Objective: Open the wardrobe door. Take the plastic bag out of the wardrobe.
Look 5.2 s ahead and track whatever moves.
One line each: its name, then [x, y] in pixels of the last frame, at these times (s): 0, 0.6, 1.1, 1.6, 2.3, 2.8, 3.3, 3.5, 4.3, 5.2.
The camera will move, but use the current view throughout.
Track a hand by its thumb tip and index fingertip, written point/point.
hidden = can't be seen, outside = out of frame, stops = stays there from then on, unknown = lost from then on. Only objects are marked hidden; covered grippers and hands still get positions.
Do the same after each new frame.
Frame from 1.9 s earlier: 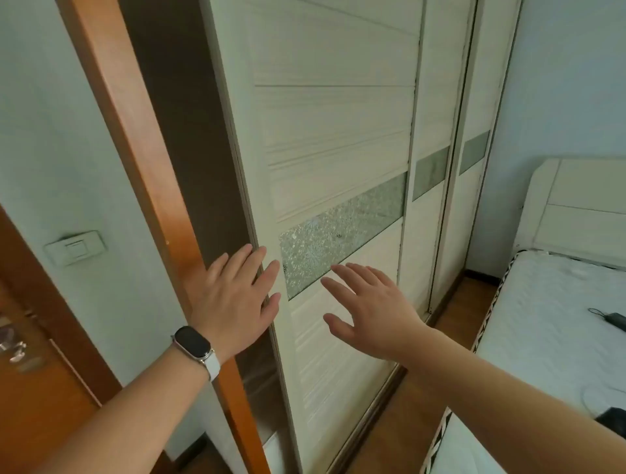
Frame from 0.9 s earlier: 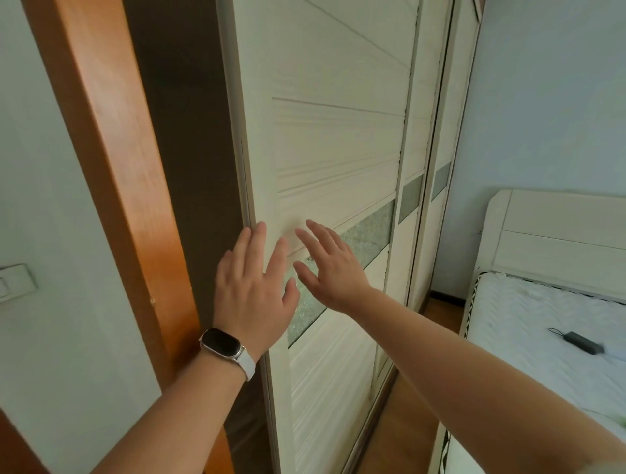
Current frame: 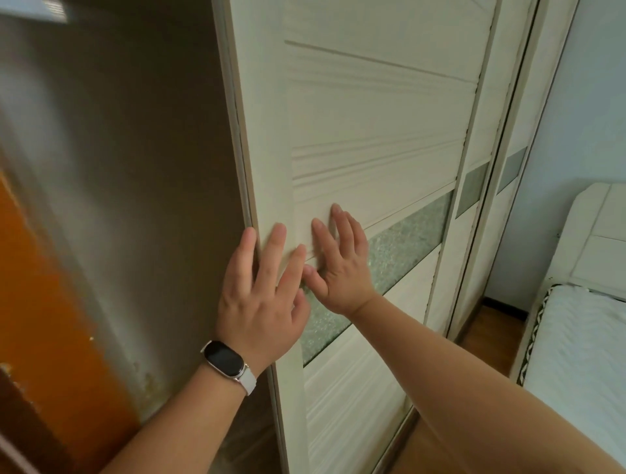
cream sliding wardrobe door with glass strip: [381, 262] [407, 244] [421, 237] [433, 230] [443, 228] [444, 227] [446, 227] [448, 225] [412, 344] [412, 344]
left hand: [294, 281]/[295, 245] [347, 245]/[348, 210] [378, 228]/[382, 200] [406, 212]/[411, 187] [420, 205]/[424, 185] [424, 203]/[428, 184] [433, 201]/[440, 181] [436, 198]/[441, 180] [427, 218]/[430, 199] [306, 315]/[301, 307]
right hand: [301, 257]/[315, 212] [352, 229]/[363, 194] [381, 212]/[392, 180] [406, 201]/[418, 172] [423, 193]/[433, 168] [426, 191]/[437, 166] [436, 188]/[447, 164] [438, 186]/[449, 163] [444, 208]/[446, 193] [330, 300]/[325, 289]

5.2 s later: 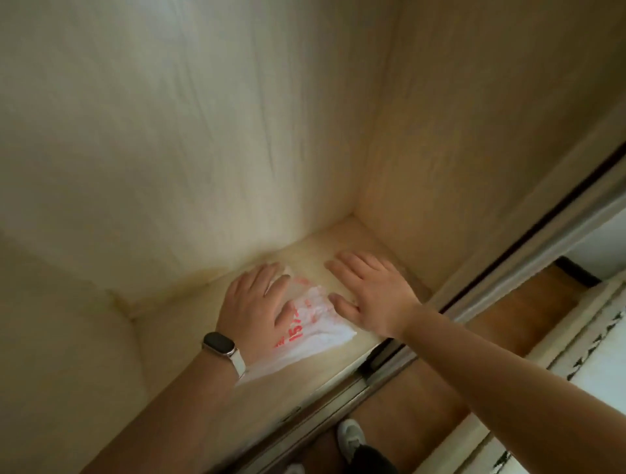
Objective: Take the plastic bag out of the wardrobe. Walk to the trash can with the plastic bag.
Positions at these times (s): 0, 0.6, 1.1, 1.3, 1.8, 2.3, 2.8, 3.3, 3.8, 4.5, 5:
white plastic bag with red print: [301, 327] [301, 327] [301, 327] [301, 327] [244, 321] [243, 322] [254, 311] [220, 303] [184, 312] [419, 315] hidden
left hand: [287, 304]/[285, 283] [220, 352]/[207, 346] [221, 368]/[209, 367] [233, 381]/[217, 371] [233, 395]/[223, 386] [224, 375]/[224, 384] [234, 358]/[233, 362] [217, 317]/[215, 321] [191, 299]/[188, 306] [209, 331]/[218, 335] outside
right hand: [331, 294]/[331, 265] [280, 316]/[274, 303] [262, 346]/[259, 333] [260, 351]/[259, 339] [264, 353]/[263, 342] [265, 349]/[264, 339] [265, 339]/[267, 330] [259, 323]/[258, 310] [210, 329]/[214, 295] [242, 340]/[217, 301] outside

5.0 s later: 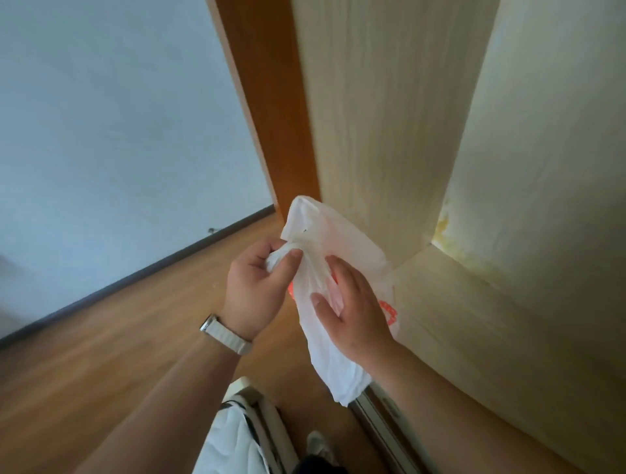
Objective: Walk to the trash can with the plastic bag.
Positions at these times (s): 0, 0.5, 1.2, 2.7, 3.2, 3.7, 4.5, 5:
white plastic bag with red print: [333, 293] [160, 278] [24, 211] outside outside outside outside outside
left hand: [299, 249]/[299, 256] [161, 249]/[166, 256] [43, 209]/[49, 215] outside outside outside outside outside
right hand: [312, 291]/[327, 255] [192, 289]/[199, 260] [95, 243]/[96, 221] outside outside outside outside outside

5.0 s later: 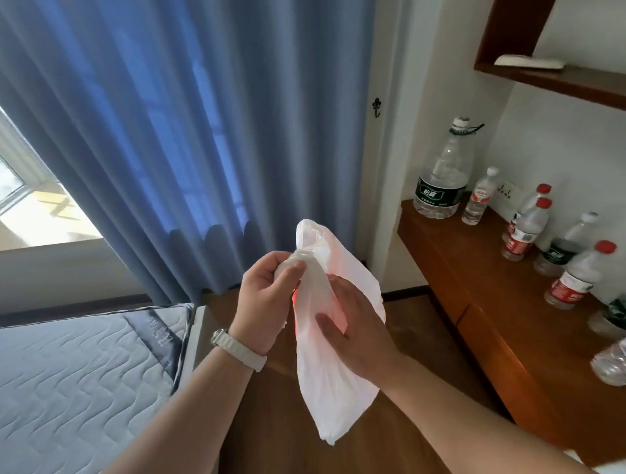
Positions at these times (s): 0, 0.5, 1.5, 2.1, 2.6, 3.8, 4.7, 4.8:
white plastic bag with red print: [331, 332] [261, 240] [195, 172] [125, 168] [74, 175] outside outside outside
left hand: [302, 260]/[307, 268] [236, 186]/[242, 192] [167, 138]/[171, 147] [91, 138]/[97, 146] [31, 147]/[37, 151] outside outside outside
right hand: [313, 310]/[320, 278] [251, 228]/[259, 209] [185, 173]/[179, 160] [115, 171]/[109, 161] [60, 173]/[49, 171] outside outside outside

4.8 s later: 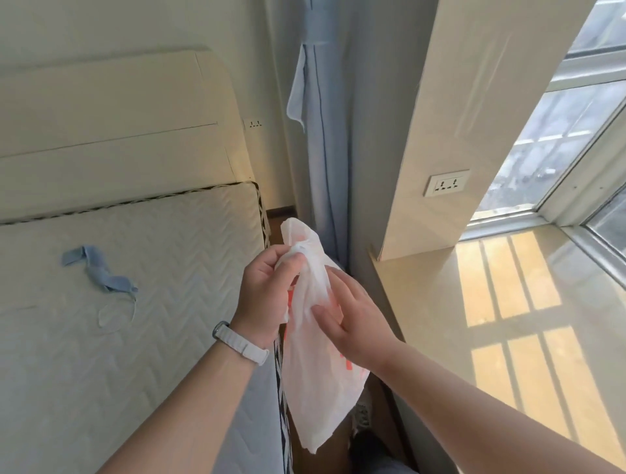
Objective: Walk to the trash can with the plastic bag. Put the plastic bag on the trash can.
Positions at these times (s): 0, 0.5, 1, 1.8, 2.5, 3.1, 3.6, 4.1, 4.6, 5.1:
white plastic bag with red print: [315, 334] [320, 207] [313, 194] [310, 245] [311, 261] [310, 263] [315, 273] [317, 276] [322, 276] [322, 278]
left hand: [302, 255]/[309, 261] [307, 166]/[311, 170] [303, 160]/[305, 164] [308, 231]/[310, 230] [304, 255]/[307, 254] [300, 250]/[302, 250] [307, 264]/[309, 267] [314, 272]/[317, 272] [308, 268]/[308, 263] [319, 272]/[318, 269]
right hand: [315, 306]/[318, 270] [321, 208]/[321, 191] [313, 198]/[316, 185] [313, 247]/[317, 239] [319, 274]/[320, 266] [323, 258]/[321, 250] [323, 279]/[321, 281] [318, 273]/[318, 273] [339, 269]/[339, 271] [332, 274]/[334, 273]

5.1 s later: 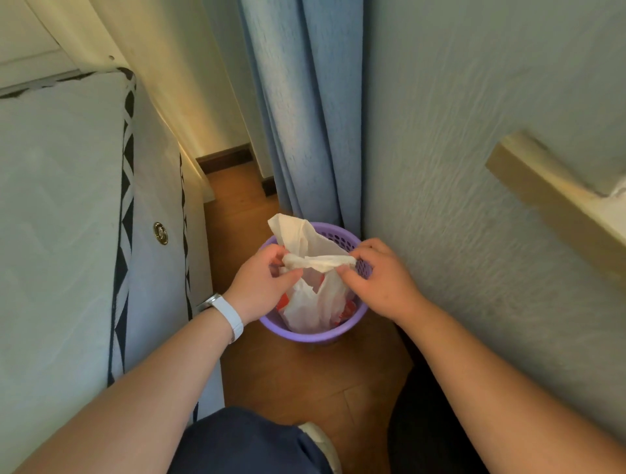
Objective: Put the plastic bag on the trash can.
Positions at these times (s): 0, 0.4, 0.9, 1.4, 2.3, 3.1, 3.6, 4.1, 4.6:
white plastic bag with red print: [313, 281] [309, 285] [308, 283] [323, 275] [316, 296] [307, 280] [301, 286] [305, 293] [306, 284]
left hand: [302, 267]/[297, 256] [295, 264]/[297, 257] [257, 257]/[268, 258] [326, 323]/[321, 325] [329, 250]/[325, 272] [211, 191]/[220, 204] [259, 228]/[264, 198] [299, 267]/[297, 265] [281, 227]/[283, 236]
right hand: [339, 266]/[344, 261] [317, 264]/[316, 270] [357, 262]/[358, 265] [360, 220]/[357, 226] [331, 263]/[335, 257] [388, 301]/[392, 301] [376, 302]/[396, 315] [323, 295]/[340, 287] [349, 293]/[358, 277]

